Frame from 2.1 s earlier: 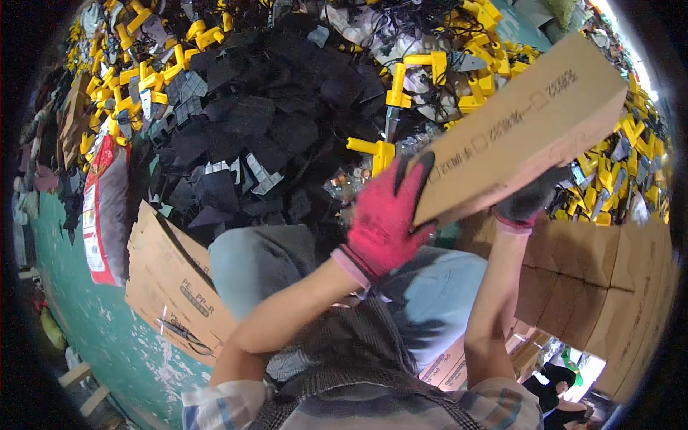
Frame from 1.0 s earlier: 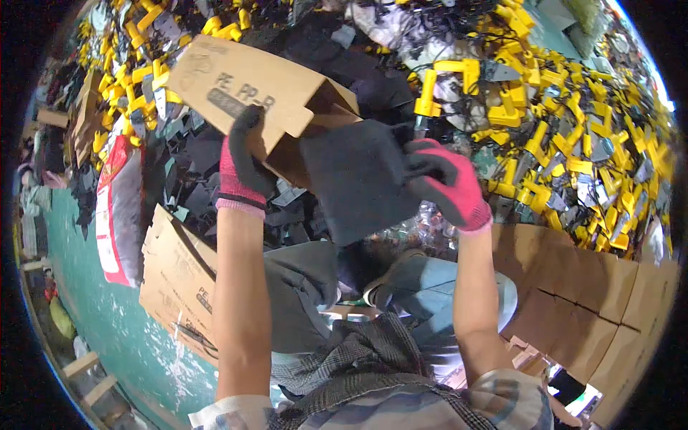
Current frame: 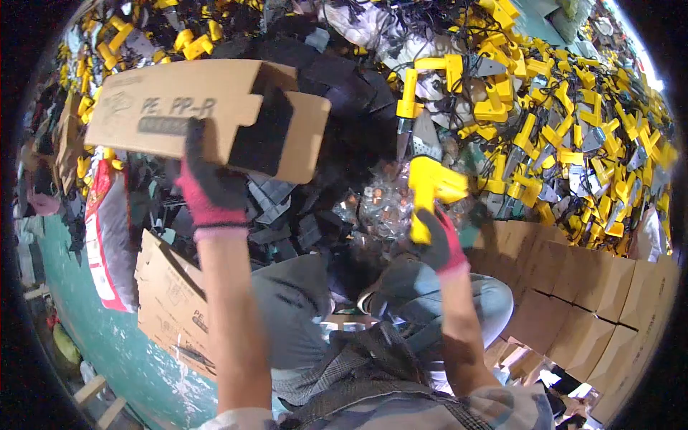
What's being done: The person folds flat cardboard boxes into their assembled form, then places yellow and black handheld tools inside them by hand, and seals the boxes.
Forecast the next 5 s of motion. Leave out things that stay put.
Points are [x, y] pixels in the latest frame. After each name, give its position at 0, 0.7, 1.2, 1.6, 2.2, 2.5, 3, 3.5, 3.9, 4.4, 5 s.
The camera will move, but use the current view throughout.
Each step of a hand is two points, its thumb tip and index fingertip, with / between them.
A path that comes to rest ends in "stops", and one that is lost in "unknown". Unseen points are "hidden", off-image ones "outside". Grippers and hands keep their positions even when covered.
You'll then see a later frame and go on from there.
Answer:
brown PE PP-R cardboard box: [199, 116] [294, 91] [357, 125] [368, 145] [404, 157] [399, 156] [383, 277] [402, 343] [423, 378] [413, 378] [420, 360]
black square plate: [261, 134] [371, 133] hidden hidden hidden hidden hidden hidden hidden hidden hidden
yellow corded welding tool: [432, 188] [395, 194] [370, 170] [354, 155] [411, 179] [417, 219] [423, 298] [424, 377] [436, 405] hidden hidden
clear bag of metal parts: hidden hidden hidden hidden [513, 172] [404, 147] [396, 258] [379, 363] [392, 397] hidden hidden
left hand: [196, 123]/[202, 110] [296, 126]/[303, 103] [337, 130]/[366, 128] [360, 191]/[335, 135] [390, 150]/[413, 149] [359, 156]/[398, 148] [367, 305]/[405, 287] [372, 385]/[308, 324] [376, 429]/[330, 337] [388, 403]/[324, 327] [383, 368]/[407, 336]
right hand: [421, 216]/[418, 202] [415, 252]/[415, 211] [360, 166]/[365, 149] [476, 212]/[489, 210] [526, 194]/[542, 175] [576, 199]/[576, 176] [499, 276]/[505, 238] [606, 368]/[623, 336] [564, 247]/[526, 264] [485, 363]/[485, 353] [494, 373]/[513, 364]

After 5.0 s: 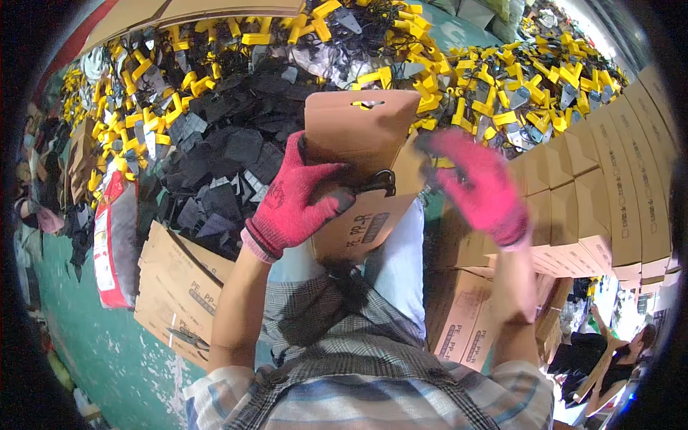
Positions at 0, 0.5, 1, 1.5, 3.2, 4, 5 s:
brown PE PP-R cardboard box: [360, 188] [365, 202] [357, 205] [353, 211] [476, 334] hidden hidden
brown PE PP-R cardboard box: [181, 292] [181, 292] [181, 292] [181, 292] hidden [196, 290] [284, 104]
left hand: [334, 201]/[339, 156] [337, 220]/[325, 172] [328, 213]/[321, 190] [332, 232]/[327, 209] [396, 202]/[404, 183] [205, 304]/[189, 319] [239, 128]/[172, 94]
right hand: [422, 180]/[417, 147] [419, 180]/[426, 162] [397, 212]/[395, 192] [387, 239]/[381, 212] [477, 390]/[471, 377] [497, 330]/[501, 326] [382, 129]/[382, 109]

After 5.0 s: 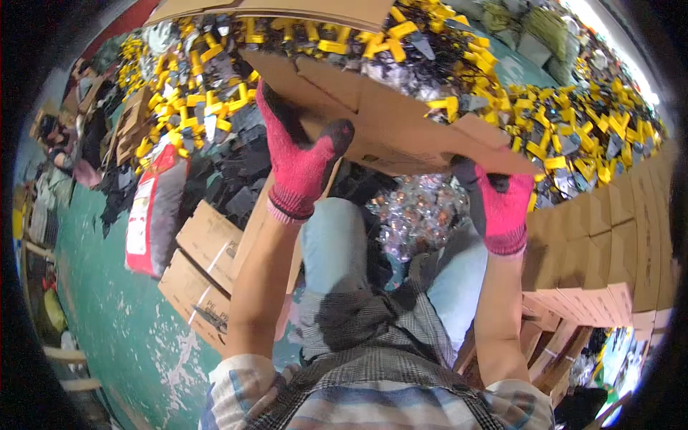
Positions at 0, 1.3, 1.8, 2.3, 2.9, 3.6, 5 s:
brown PE PP-R cardboard box: [382, 118] [423, 242] [420, 249] [415, 259] [458, 119] [332, 59] [329, 103]
flat cardboard box blank: [290, 242] [280, 228] [280, 228] [280, 228] [280, 228] [235, 230] [223, 233]
left hand: [337, 132]/[266, 82] [389, 236]/[385, 191] [398, 274]/[401, 221] [397, 279]/[364, 208] [429, 221]/[412, 168] [413, 136]/[370, 84] [343, 109]/[352, 108]
right hand: [466, 159]/[469, 142] [443, 242]/[459, 202] [430, 242]/[442, 207] [458, 241]/[448, 221] [534, 129]/[519, 112] [263, 229]/[263, 229] [443, 113]/[443, 113]

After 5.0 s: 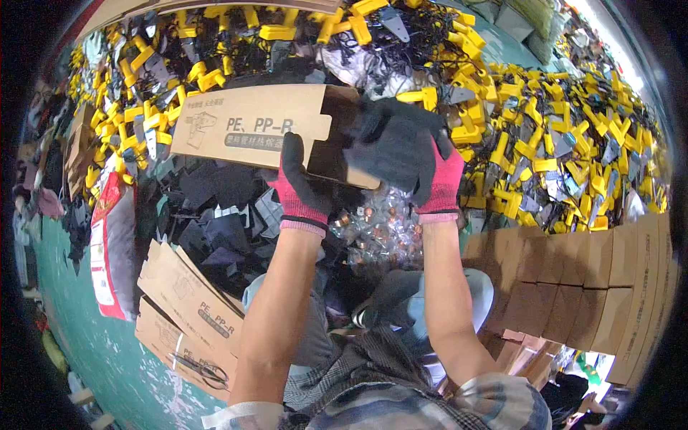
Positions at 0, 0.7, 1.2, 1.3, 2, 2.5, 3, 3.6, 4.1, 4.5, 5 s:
brown PE PP-R cardboard box: [269, 131] [270, 133] [257, 139] [256, 140] [226, 128] [239, 124] [243, 118] [294, 129] [349, 154] [358, 168] [365, 158]
black square plate: [387, 145] [323, 153] [283, 144] [283, 145] [266, 133] [301, 130] hidden hidden hidden hidden hidden
yellow corded welding tool: [389, 136] [389, 136] [389, 136] [392, 142] [421, 167] [338, 159] [343, 145] [343, 145] [353, 157] [357, 161] [401, 170]
left hand: [288, 139]/[302, 130] [285, 144]/[292, 135] [232, 156]/[243, 147] [231, 157]/[241, 151] [227, 136]/[246, 123] [255, 138]/[264, 123] [244, 136]/[264, 132] [291, 136]/[304, 131] [329, 152]/[350, 160] [323, 160]/[337, 162] [359, 159]/[381, 160]
right hand: [426, 133]/[425, 129] [348, 160]/[359, 144] [392, 127]/[389, 124] [393, 130]/[392, 129] [455, 201]/[432, 205] [379, 206]/[368, 188] [365, 193]/[355, 171] [354, 185]/[348, 157] [345, 174]/[346, 165] [453, 208]/[463, 198] [456, 165]/[465, 146]

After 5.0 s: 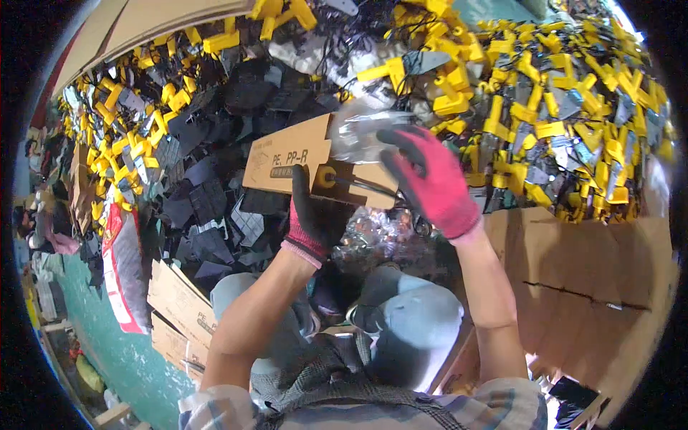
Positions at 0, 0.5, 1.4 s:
brown PE PP-R cardboard box: [306, 161] [311, 278] outside
yellow corded welding tool: [326, 177] [320, 325] outside
clear bag of metal parts: [368, 131] [312, 287] outside
left hand: [296, 165]/[330, 158] [300, 290]/[268, 252] outside
right hand: [411, 154]/[421, 126] [369, 274]/[367, 230] [522, 197]/[446, 221]

